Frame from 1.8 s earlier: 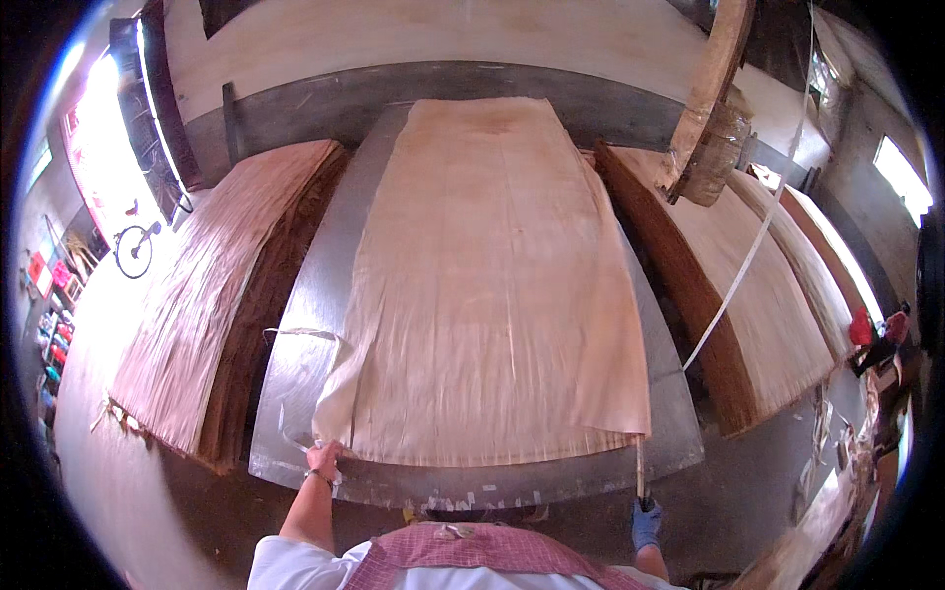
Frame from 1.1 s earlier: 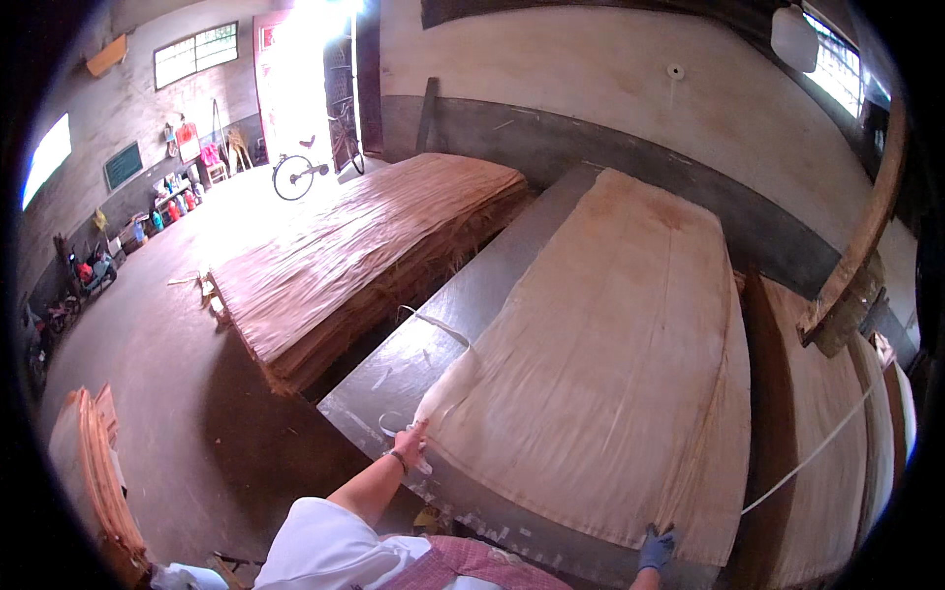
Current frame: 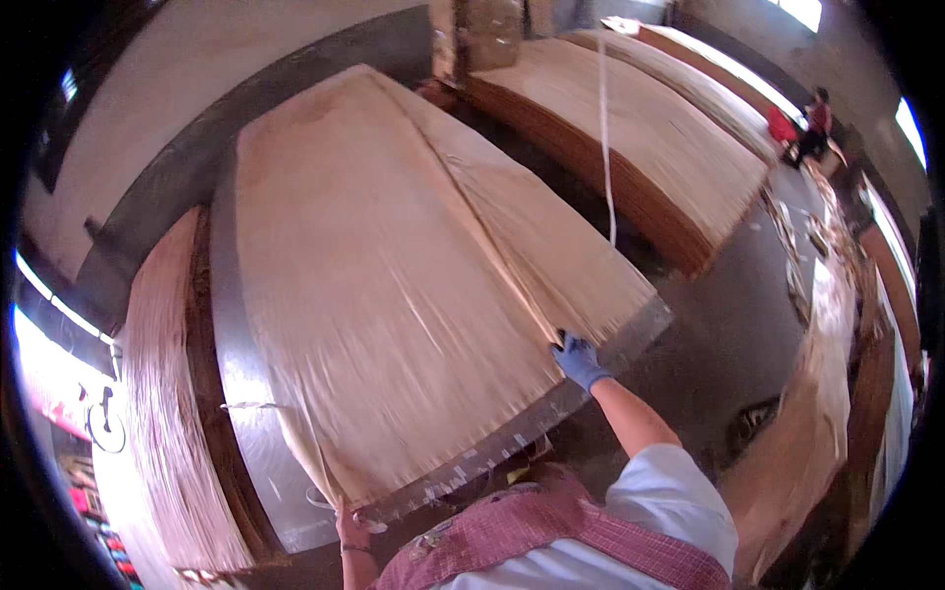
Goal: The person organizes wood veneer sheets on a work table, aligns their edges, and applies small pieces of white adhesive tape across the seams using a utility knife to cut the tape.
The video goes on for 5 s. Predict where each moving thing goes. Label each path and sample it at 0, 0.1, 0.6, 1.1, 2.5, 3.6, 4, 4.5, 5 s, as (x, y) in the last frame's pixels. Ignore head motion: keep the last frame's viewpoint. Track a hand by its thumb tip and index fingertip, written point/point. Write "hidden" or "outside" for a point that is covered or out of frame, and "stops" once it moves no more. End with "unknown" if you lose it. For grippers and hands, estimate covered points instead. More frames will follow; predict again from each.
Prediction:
large pale veneer sheet: (399, 265) (402, 276) (415, 284) (368, 287) (402, 350) stops
thin bamboo stick: (480, 229) (485, 261) (502, 266) (501, 267) (444, 342) stops
white tape strip: (320, 499) (317, 506) (348, 531) (342, 537) (306, 558) (377, 567) (406, 548) (487, 521) (483, 525)
small utility knife: hidden hidden hidden hidden hidden (398, 537) (466, 512) (484, 496) (492, 494)
left hand: (344, 501)/(346, 504) (346, 505)/(346, 508) (336, 510)/(335, 515) (330, 532)/(342, 534) (305, 542)/(308, 541) (327, 567)/(343, 566) (327, 564)/(332, 558) (421, 547)/(417, 542) (449, 527)/(447, 527)
right hand: (546, 349)/(560, 335) (540, 349)/(559, 333) (552, 365)/(585, 338) (561, 355)/(574, 338) (426, 444)/(415, 432) (411, 552)/(405, 546) (468, 523)/(462, 521) (488, 509)/(485, 512) (492, 508)/(490, 510)

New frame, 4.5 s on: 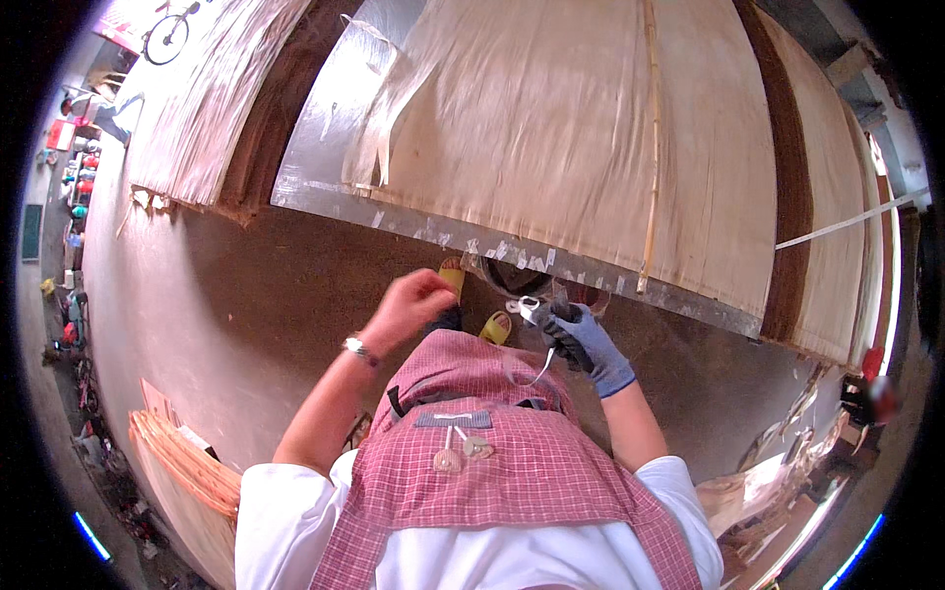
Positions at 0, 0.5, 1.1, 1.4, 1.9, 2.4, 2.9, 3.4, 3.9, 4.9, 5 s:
white tape strip: (534, 327) (522, 327) (501, 321) (508, 330) (472, 303) (450, 272) (437, 244) (450, 263) (445, 265) (483, 313) (489, 320)
small utility knife: (558, 302) (566, 307) (634, 366) (629, 378) (494, 269) (484, 269) (478, 300) (482, 303) (495, 278) (497, 311) (503, 320)
left hand: (443, 295)/(441, 286) (484, 299)/(481, 297) (384, 257)/(385, 263) (406, 254)/(409, 256) (467, 275)/(458, 283) (434, 229)/(430, 234) (401, 195)/(394, 206) (432, 228)/(423, 230) (407, 205)/(399, 214) (480, 306)/(469, 307) (475, 313)/(464, 312)
right hand: (549, 318)/(540, 317) (554, 319)/(546, 319) (622, 362)/(615, 369) (622, 377)/(627, 373) (482, 294)/(463, 284) (455, 304)/(449, 286) (475, 303)/(476, 277) (480, 319)/(471, 301) (478, 316)/(468, 301) (485, 332)/(476, 320) (490, 338)/(483, 334)

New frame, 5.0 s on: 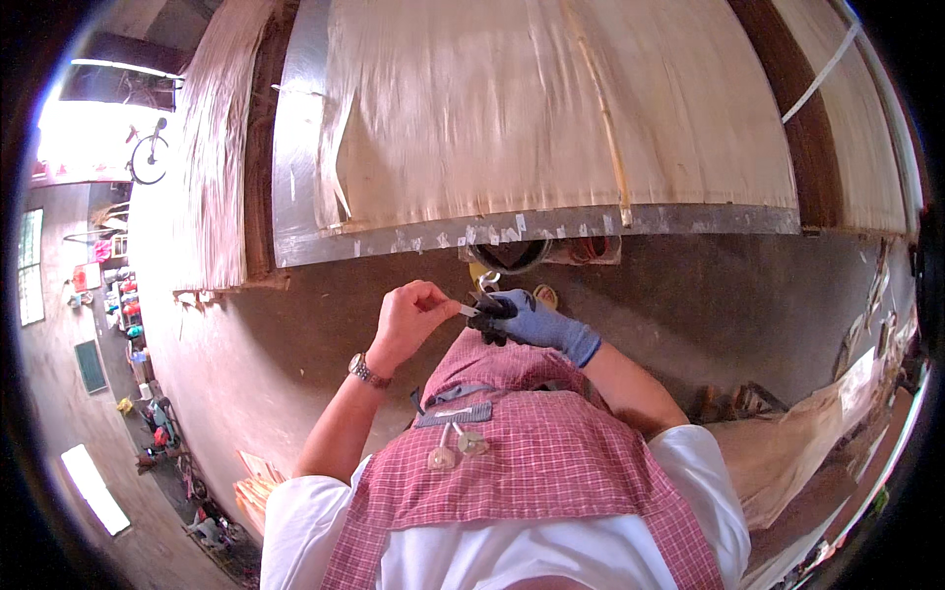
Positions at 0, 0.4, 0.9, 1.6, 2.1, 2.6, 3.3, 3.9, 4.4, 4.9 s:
white tape strip: (472, 307) (539, 273) (462, 273) (377, 272) (380, 296) (513, 284) (588, 258) (569, 265) (435, 281) (434, 272)
small utility knife: (489, 302) (586, 265) (540, 267) (553, 264) (411, 300) (485, 305) hidden hidden hidden hidden
left hand: (454, 305)/(445, 307) (505, 273)/(500, 276) (479, 256)/(467, 245) (271, 311)/(270, 318) (371, 298)/(362, 299) (465, 317)/(473, 295) (486, 255)/(476, 247) (474, 258)/(469, 255) (347, 299)/(343, 304) (367, 317)/(364, 313)
right hand: (477, 324)/(475, 322) (578, 275)/(580, 257) (526, 270)/(532, 264) (545, 265)/(550, 259) (403, 311)/(402, 305) (483, 319)/(489, 320) (585, 279)/(597, 266) (536, 269)/(538, 265) (548, 258)/(552, 255) (384, 307)/(375, 296)

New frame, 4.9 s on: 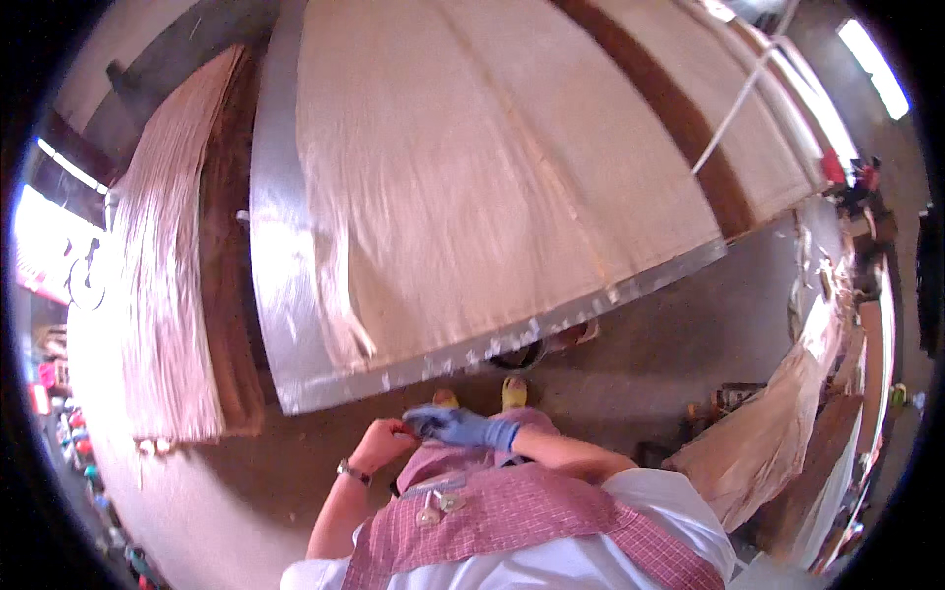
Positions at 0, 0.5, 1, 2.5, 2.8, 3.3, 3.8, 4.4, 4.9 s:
white tape strip: (460, 386) (472, 374) (562, 352) (414, 296) hidden hidden hidden hidden hidden
small utility knife: hidden hidden hidden (331, 417) (273, 421) (172, 487) (175, 435) (135, 441) (155, 443)
left hand: (410, 442)/(401, 439) (334, 365)/(326, 362) (505, 324)/(492, 317) (353, 532)/(361, 537) (283, 523)/(287, 522) (262, 555)/(268, 557) (202, 538)/(204, 537) (139, 473)/(141, 473) (138, 445)/(139, 439)
right hand: (429, 428)/(416, 420) (574, 378)/(577, 381) (575, 329)/(565, 316) (333, 430)/(348, 432) (277, 432)/(280, 432) (173, 488)/(174, 485) (173, 439)/(178, 433) (133, 444)/(139, 443) (153, 446)/(158, 443)

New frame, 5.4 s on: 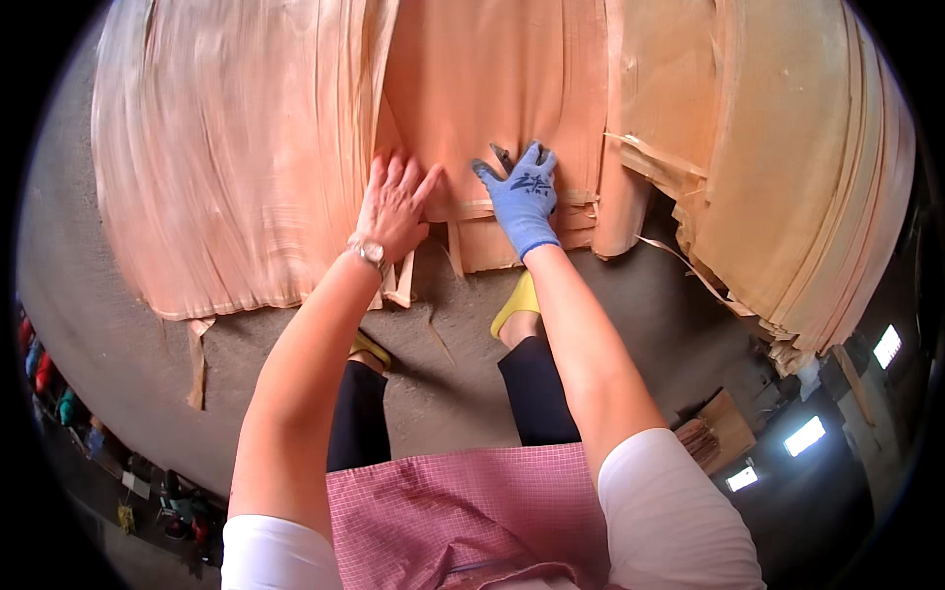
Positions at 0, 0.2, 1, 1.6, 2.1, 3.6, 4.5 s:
small utility knife: (502, 158) (492, 167) (540, 85) (555, 384) hidden hidden (866, 337)
long orange veneer strip: (495, 74) (486, 71) outside (685, 74) (592, 455) (846, 462) hidden
left hand: (423, 222)/(436, 165) (396, 240)/(399, 197) (509, 146)/(514, 158) (525, 464)/(524, 460) (440, 432)/(431, 411) unknown
right hand: (487, 166)/(535, 144) (484, 171)/(510, 165) (483, 106)/(571, 81) (525, 419)/(579, 365) (524, 533)/(531, 523) (716, 499)/(713, 500) (865, 340)/(866, 339)

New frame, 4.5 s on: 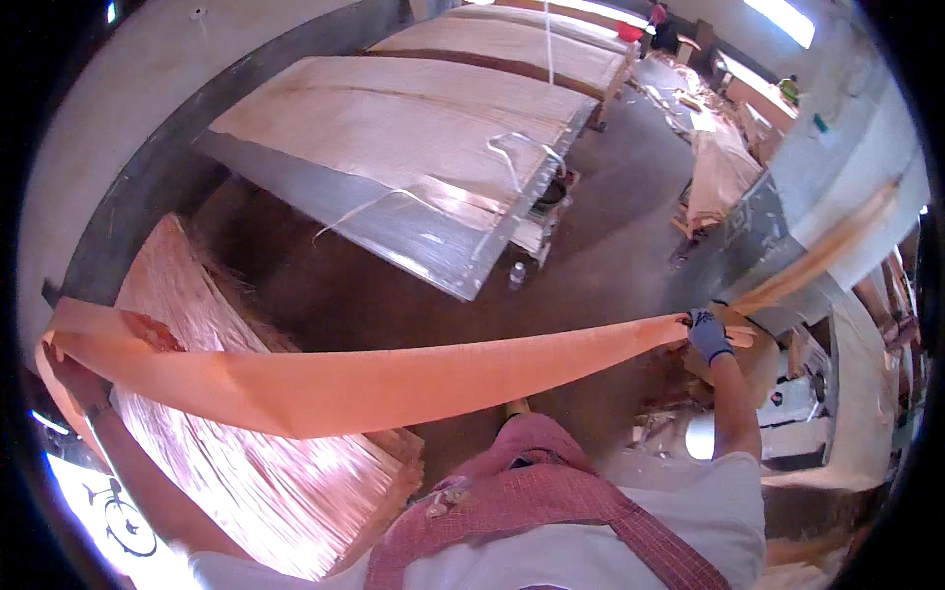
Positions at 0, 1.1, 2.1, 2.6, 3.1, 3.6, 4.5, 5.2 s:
small utility knife: (688, 320) hidden (300, 117) (283, 136) (298, 148) (388, 174) (378, 209) (375, 240)
long orange veneer strip: (325, 391) (287, 192) (242, 110) (250, 115) (283, 148) (306, 132) (318, 153) (332, 177)
left hand: (63, 343)/(63, 332) (232, 203)/(245, 210) (199, 110)/(208, 111) (229, 101)/(233, 104) (250, 141)/(256, 145) (246, 117)/(249, 121) (241, 142)/(243, 148) (267, 153)/(269, 158)
right hand: (694, 325)/(695, 316) (467, 173)/(473, 156) (298, 118)/(302, 116) (277, 137)/(280, 136) (298, 150)/(303, 145) (395, 165)/(396, 171) (378, 198)/(385, 211) (375, 231)/(378, 243)

